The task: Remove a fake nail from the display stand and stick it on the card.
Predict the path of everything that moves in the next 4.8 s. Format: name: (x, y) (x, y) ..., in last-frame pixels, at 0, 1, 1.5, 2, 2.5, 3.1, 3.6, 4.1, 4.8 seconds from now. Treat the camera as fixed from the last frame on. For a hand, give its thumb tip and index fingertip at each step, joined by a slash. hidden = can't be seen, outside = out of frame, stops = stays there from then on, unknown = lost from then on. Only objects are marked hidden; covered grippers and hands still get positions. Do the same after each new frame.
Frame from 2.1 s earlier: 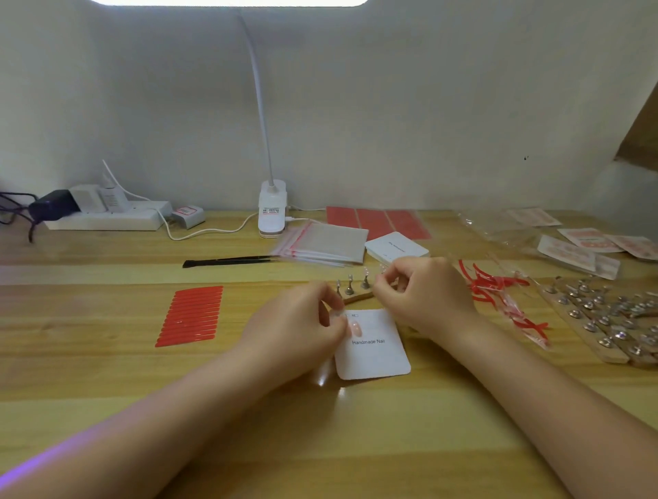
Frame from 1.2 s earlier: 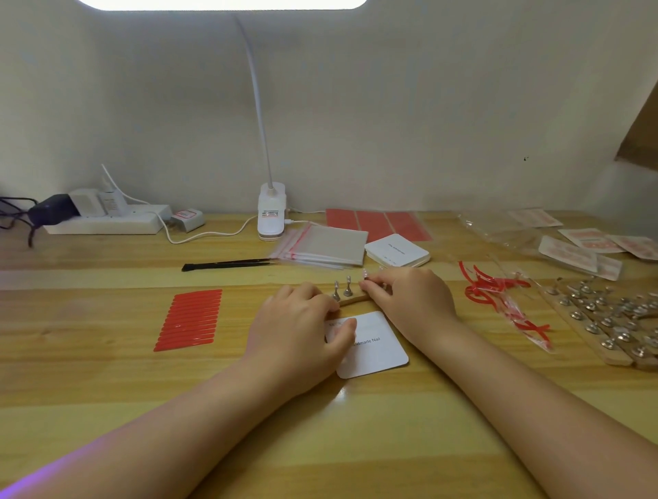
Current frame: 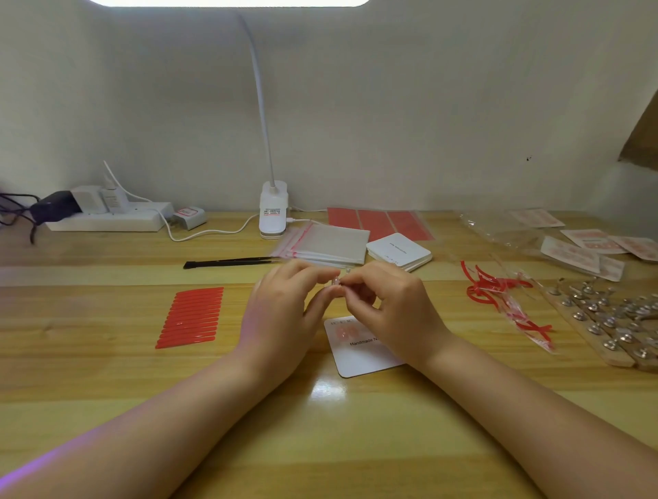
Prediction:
white Handmade Nail card: (363, 347) (363, 347) (363, 347) (365, 344) (361, 333) (331, 251) (340, 250) (332, 249) (333, 251)
pink fake nail: (334, 281) (330, 276) (335, 282) (330, 279) (327, 279) (296, 215) (302, 211) (332, 225) (333, 227)
small metal nail holder peg: (339, 285) (367, 267) (368, 277) (365, 278) (365, 278) hidden hidden hidden hidden
left hand: (343, 281)/(339, 274) (338, 282)/(335, 278) (345, 288)/(340, 283) (338, 285)/(334, 278) (334, 283)/(333, 278) (297, 224)/(299, 207) (304, 219)/(304, 202) (323, 228)/(320, 214) (324, 232)/(325, 219)
right hand: (347, 288)/(343, 284) (370, 270)/(369, 279) (363, 276)/(363, 285) (370, 360)/(359, 310) (371, 366)/(364, 299) (342, 257)/(337, 246) (351, 248)/(340, 250) (341, 241)/(329, 242) (339, 244)/(324, 245)

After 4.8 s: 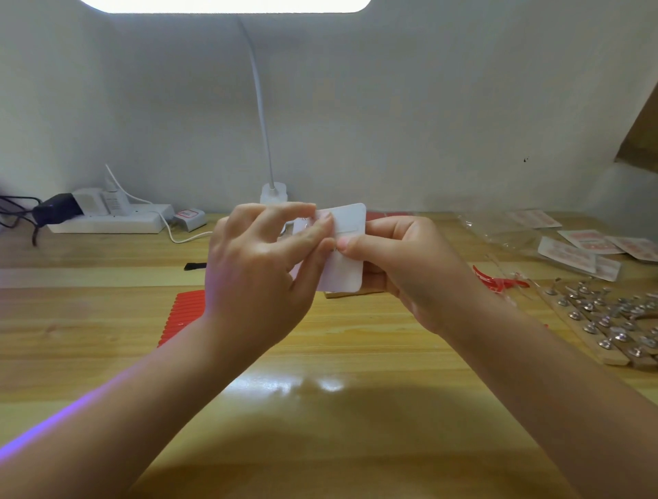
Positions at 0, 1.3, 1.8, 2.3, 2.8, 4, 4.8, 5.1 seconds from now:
white Handmade Nail card: (331, 252) (339, 237) (352, 252) (350, 253) (350, 253) (347, 262) (334, 298) (343, 343)
pink fake nail: (332, 228) (343, 221) (354, 235) (351, 234) (352, 235) (349, 245) (339, 285) (345, 330)
left hand: (323, 234)/(323, 221) (308, 214)/(316, 219) (322, 229)/(330, 235) (321, 231)/(328, 235) (320, 230)/(328, 235) (320, 240)/(327, 246) (318, 272)/(320, 261) (331, 309)/(324, 308)
right hand: (338, 245)/(323, 246) (352, 234)/(343, 234) (352, 232)/(343, 235) (352, 234)/(342, 238) (357, 222)/(344, 246) (356, 239)/(340, 249) (357, 239)/(359, 278) (380, 269)/(393, 298)

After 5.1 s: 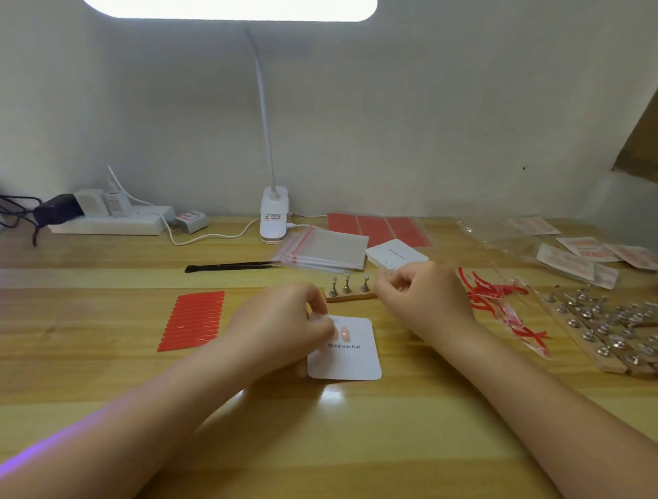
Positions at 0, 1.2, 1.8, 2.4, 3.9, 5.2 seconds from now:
pink fake nail: hidden (378, 275) (373, 269) (333, 282) stops
small metal nail holder peg: hidden (378, 283) (374, 277) (338, 287) (336, 286) (333, 286)
left hand: (332, 314)/(325, 313) (338, 296)/(328, 273) (329, 296)/(333, 295) (336, 293)/(331, 278) (340, 286)/(330, 277) (319, 279)/(330, 282)
right hand: (380, 274)/(393, 303) (372, 279)/(376, 286) (373, 274)/(371, 281) (343, 290)/(340, 284) stops

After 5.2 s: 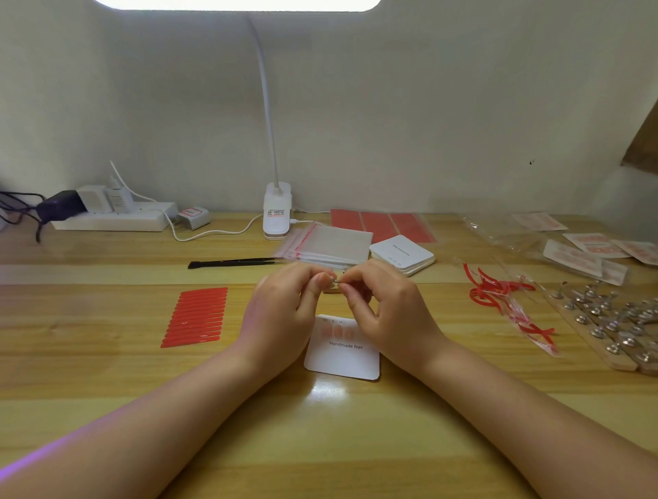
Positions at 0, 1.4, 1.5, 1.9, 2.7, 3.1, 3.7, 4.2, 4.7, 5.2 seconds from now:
pink fake nail: (332, 278) (329, 277) (328, 275) (327, 275) (326, 275) (316, 265) (324, 271) (329, 273) (334, 284) (341, 275)
small metal nail holder peg: (337, 282) (333, 283) (332, 281) (332, 282) (333, 284) (347, 273) (377, 267) (375, 276) stops
left hand: (323, 274)/(335, 278) (321, 271)/(321, 283) (319, 269)/(321, 279) (331, 271)/(333, 266) (326, 272)/(334, 278) (314, 261)/(325, 269) (324, 270)/(331, 275) (330, 273)/(336, 277) (335, 279)/(342, 286) (341, 291)/(338, 270)
right hand: (346, 287)/(342, 284) (334, 290)/(326, 289) (334, 288)/(324, 289) (340, 282)/(329, 292) (337, 285)/(331, 282) (353, 279)/(348, 282) (378, 269)/(376, 279) (375, 273)/(375, 283) (337, 294)/(331, 279) (341, 274)/(333, 282)

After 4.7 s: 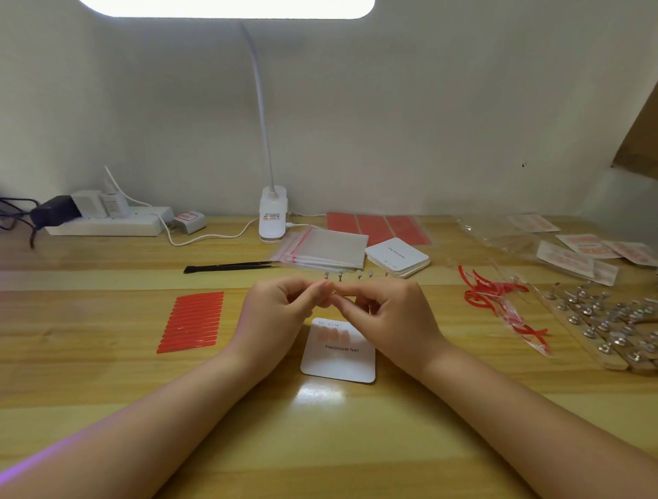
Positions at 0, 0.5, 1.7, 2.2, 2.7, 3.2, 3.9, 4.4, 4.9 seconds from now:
white Handmade Nail card: (339, 350) (339, 350) (342, 349) (338, 316) (325, 267) (318, 261) stops
pink fake nail: (344, 337) (344, 337) (346, 336) (342, 303) (328, 254) hidden hidden hidden hidden
pink fake nail: (330, 288) (336, 278) (332, 311) (320, 287) (303, 236) (325, 240) (330, 245) stops
left hand: (331, 283)/(338, 290) (336, 295)/(333, 274) (337, 309)/(332, 300) (321, 290)/(317, 281) (304, 243)/(299, 229) (314, 237)/(311, 233) (325, 244)/(322, 241) (326, 249)/(317, 238) (324, 247)/(317, 245)
right hand: (333, 298)/(327, 283) (336, 278)/(329, 286) (341, 391)/(362, 327) (355, 352)/(348, 283) (353, 265)/(344, 251) (338, 258)/(334, 244) (335, 252)/(332, 243) (334, 252)/(332, 245) (336, 257)/(329, 247)

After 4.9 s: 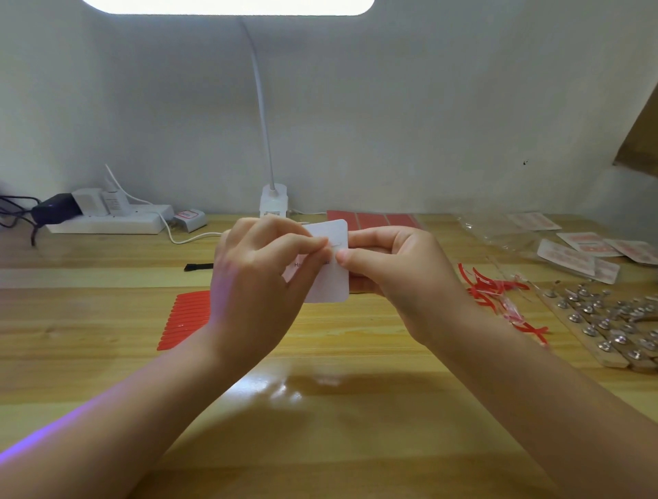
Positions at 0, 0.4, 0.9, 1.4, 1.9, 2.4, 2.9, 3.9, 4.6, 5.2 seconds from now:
white Handmade Nail card: (317, 261) (315, 260) (317, 259) (329, 256) (333, 259) (326, 258) (321, 263) (321, 252) (337, 268) (339, 269)
pink fake nail: hidden hidden hidden (332, 242) (332, 244) hidden hidden (323, 235) (338, 253) (340, 253)
pink fake nail: (329, 246) (329, 243) (333, 246) (345, 243) (347, 243) (340, 243) (333, 243) (337, 235) (353, 250) (355, 251)
left hand: (323, 245)/(316, 242) (320, 240)/(320, 236) (328, 248)/(325, 235) (313, 234)/(301, 216) (315, 238)/(298, 222) (323, 245)/(318, 231) (316, 241)/(320, 235) (292, 219)/(293, 205) (310, 236)/(314, 235) (308, 238)/(312, 236)
right hand: (335, 254)/(329, 244) (335, 252)/(329, 243) (343, 252)/(334, 241) (349, 245)/(340, 243) (348, 245)/(341, 243) (348, 243)/(332, 248) (341, 248)/(322, 247) (348, 239)/(331, 240) (349, 243)/(340, 251) (352, 245)/(340, 252)

